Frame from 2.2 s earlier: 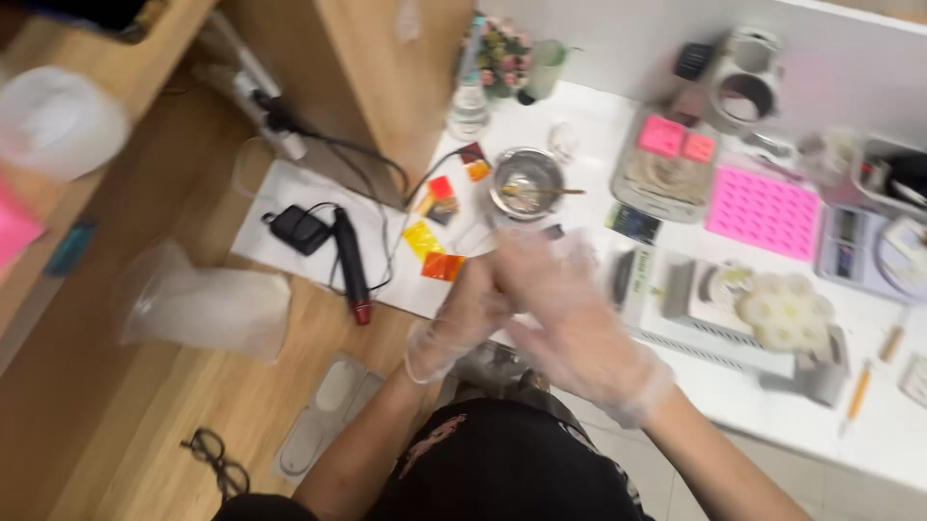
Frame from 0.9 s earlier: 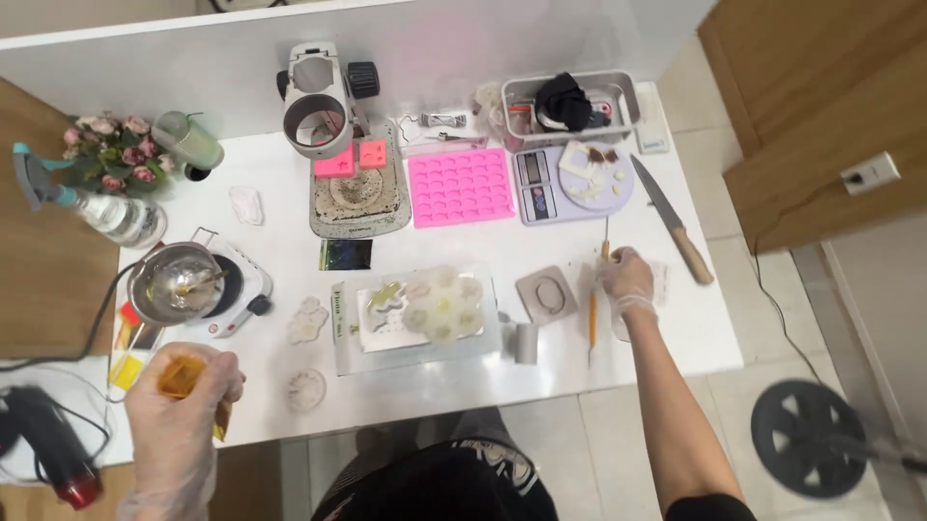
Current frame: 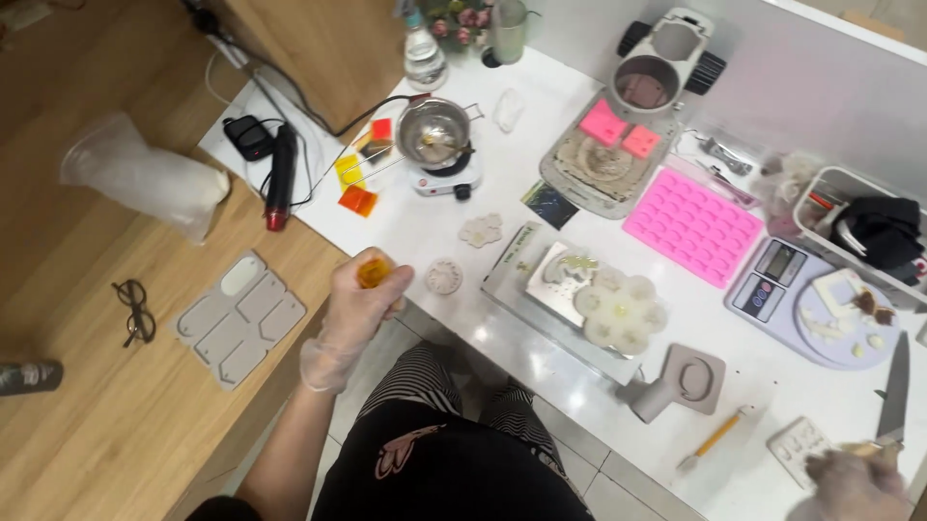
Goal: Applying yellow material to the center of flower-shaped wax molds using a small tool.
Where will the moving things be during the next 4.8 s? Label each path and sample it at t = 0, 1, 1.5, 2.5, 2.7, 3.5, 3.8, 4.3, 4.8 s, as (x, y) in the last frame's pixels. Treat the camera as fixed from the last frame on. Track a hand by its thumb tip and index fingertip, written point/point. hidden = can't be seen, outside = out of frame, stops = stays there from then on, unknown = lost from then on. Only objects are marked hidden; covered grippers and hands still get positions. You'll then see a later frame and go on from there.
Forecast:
amber-yellow dye packet: (374, 272) (287, 222) (292, 209) (361, 308) (374, 284) (398, 265) (400, 264) (398, 260) (364, 235)
wooden-handled needle tool: (857, 449) (433, 217) (352, 216) (412, 307) (431, 290) (450, 271) stops
left hand: (411, 275)/(397, 286) (329, 227)/(323, 210) (326, 224)/(322, 207) (393, 320)/(382, 305) (405, 292)/(394, 280) (415, 273)/(409, 264) (417, 272)/(413, 266) (415, 266)/(413, 258) (377, 247)/(365, 227)
right hand: (850, 460)/(865, 455) (422, 215)/(427, 201) (326, 211)/(332, 201) (403, 297)/(409, 299) (429, 275)/(433, 279) (443, 258)/(444, 258) stops

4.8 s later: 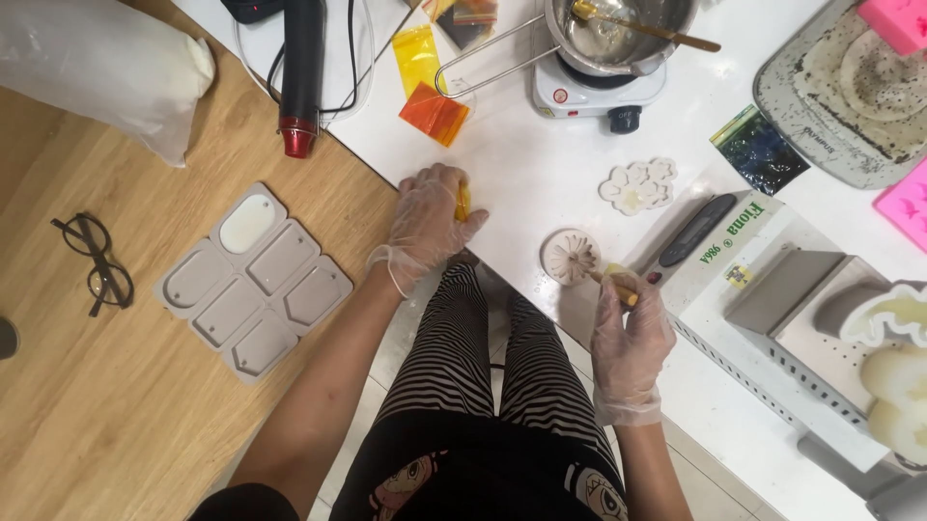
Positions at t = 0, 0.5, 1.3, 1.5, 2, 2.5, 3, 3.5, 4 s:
amber-yellow dye packet: (462, 200) (452, 194) (444, 181) (427, 181) stops
wooden-handled needle tool: (608, 284) (608, 282) (607, 285) (609, 286) (599, 288) (597, 289) (591, 235) (566, 210) (546, 212)
long-handled gold spoon: (647, 28) (647, 28) (647, 28) (647, 28) (647, 28) (647, 28) (647, 28) (647, 28) outside
left hand: (481, 219)/(463, 185) (481, 218)/(454, 171) (489, 202)/(444, 156) (495, 181)/(448, 122) (588, 199)/(565, 212) (579, 275)/(566, 196) (567, 231)/(592, 192) (567, 215)/(571, 208) (562, 212)/(562, 206)
right hand: (605, 274)/(609, 274) (606, 278)/(607, 275) (603, 283)/(609, 279) (599, 294)/(612, 286) (587, 301)/(599, 283) (582, 288)/(591, 279) (579, 235)/(584, 226) (569, 226)/(589, 209) outside

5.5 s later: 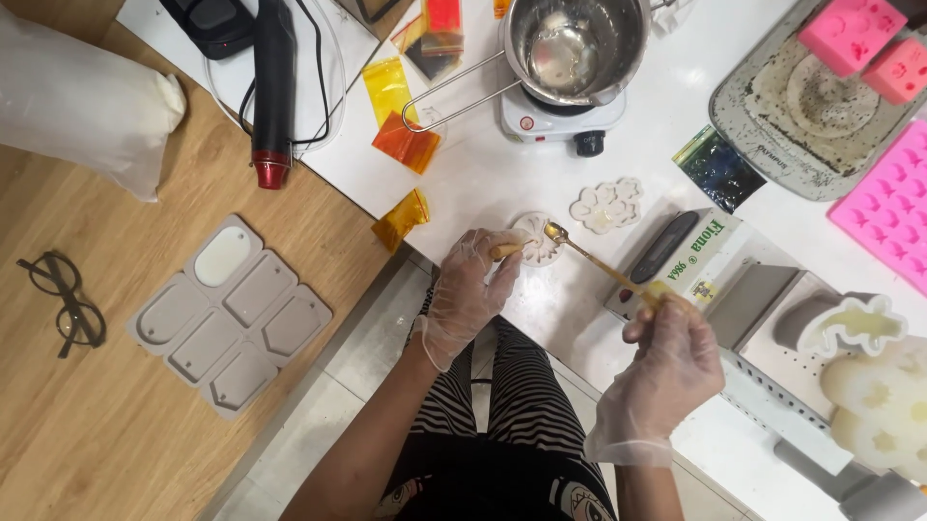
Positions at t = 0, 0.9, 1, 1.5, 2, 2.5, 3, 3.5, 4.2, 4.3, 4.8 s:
long-handled gold spoon: (605, 268) (576, 274) (572, 275) (570, 276) (571, 274) (570, 273) (576, 272) (576, 271) (574, 274) stops
right hand: (673, 304)/(668, 294) (612, 307)/(606, 296) (604, 307)/(600, 298) (603, 308)/(596, 299) (605, 305)/(600, 299) (603, 304)/(597, 301) (611, 302)/(605, 297) (607, 299)/(602, 295) (610, 310)/(604, 302) (604, 311)/(601, 301) (602, 305)/(598, 299)

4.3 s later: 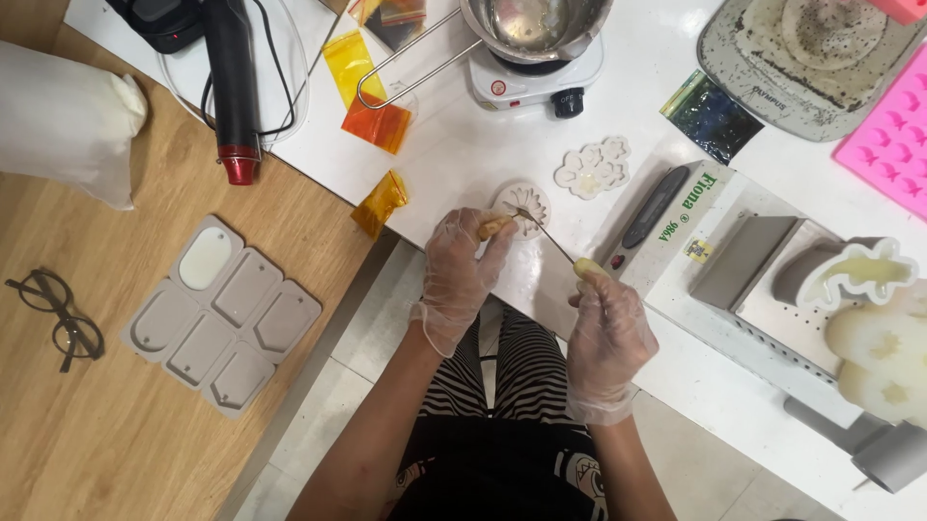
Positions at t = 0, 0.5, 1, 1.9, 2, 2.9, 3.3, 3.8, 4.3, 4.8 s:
long-handled gold spoon: (559, 247) (559, 246) (566, 243) (563, 12) (568, 8) (564, 238) (554, 239) (591, 182) outside outside
left hand: (517, 223)/(498, 226) (517, 218)/(490, 230) (517, 220)/(491, 230) (514, 220)/(499, 219) (512, 221)/(502, 216) (505, 230)/(492, 216) (502, 228)/(488, 217) (506, 227)/(492, 211) (517, 223)/(503, 213) (524, 243)/(506, 198)
right hand: (593, 283)/(589, 273) (592, 276)/(586, 270) (597, 273)/(594, 268) (633, 8)/outside (641, 5)/outside (596, 274)/(600, 257) (578, 274)/(580, 258) (650, 223)/(649, 212) outside (501, 259)/(507, 220)

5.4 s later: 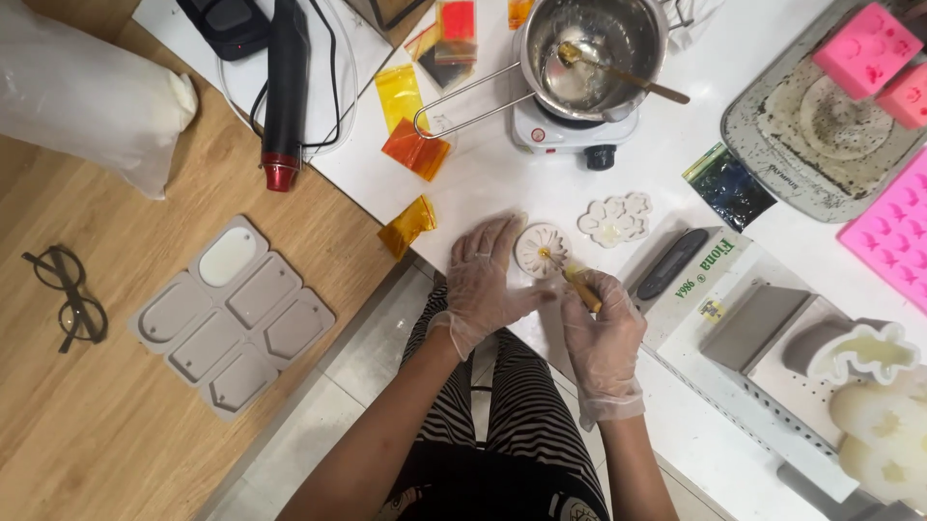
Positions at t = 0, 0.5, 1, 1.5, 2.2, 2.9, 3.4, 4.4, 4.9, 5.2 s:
left hand: (557, 297)/(522, 216) (551, 281)/(528, 218) (553, 280)/(528, 218) (553, 282)/(527, 221) (553, 281)/(525, 220) (553, 279)/(527, 221) (553, 278)/(526, 217) (563, 277)/(523, 216) stops
right hand: (571, 289)/(574, 279) (567, 288)/(569, 280) (574, 291)/(575, 285) (576, 287)/(575, 280) (575, 284)/(575, 275) (573, 283)/(569, 274) (574, 282)/(570, 272) (571, 270)/(570, 260) stops

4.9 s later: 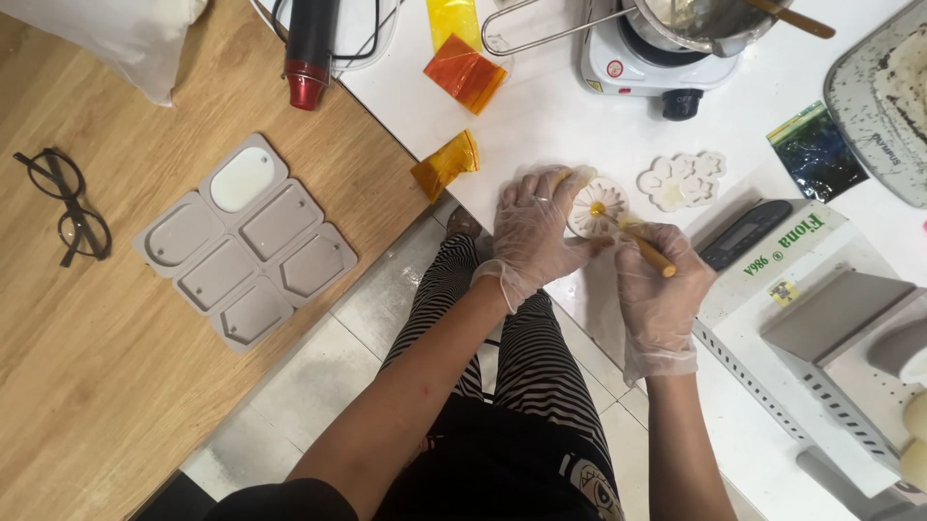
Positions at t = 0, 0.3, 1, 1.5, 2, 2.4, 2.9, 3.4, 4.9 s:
wooden-handled needle tool: (643, 247) (644, 244) (637, 245) (641, 246) (641, 244) (648, 240) (639, 241) (648, 237) (580, 227)
long-handled gold spoon: (771, 10) (771, 10) (771, 10) (771, 10) (771, 10) (771, 10) (771, 10) (771, 10) outside
left hand: (614, 247)/(589, 169) (614, 245)/(589, 171) (611, 244)/(582, 174) (612, 244)/(582, 173) (615, 242)/(583, 173) (614, 244)/(583, 172) (611, 243)/(581, 172) (609, 241)/(582, 170) (585, 243)/(586, 229)
right hand: (628, 243)/(630, 230) (627, 236)/(629, 226) (621, 239)/(619, 232) (627, 242)/(625, 230) (625, 239)/(624, 228) (631, 234)/(633, 225) (622, 238)/(622, 227) (632, 230)/(632, 220) (816, 8)/(821, 6)

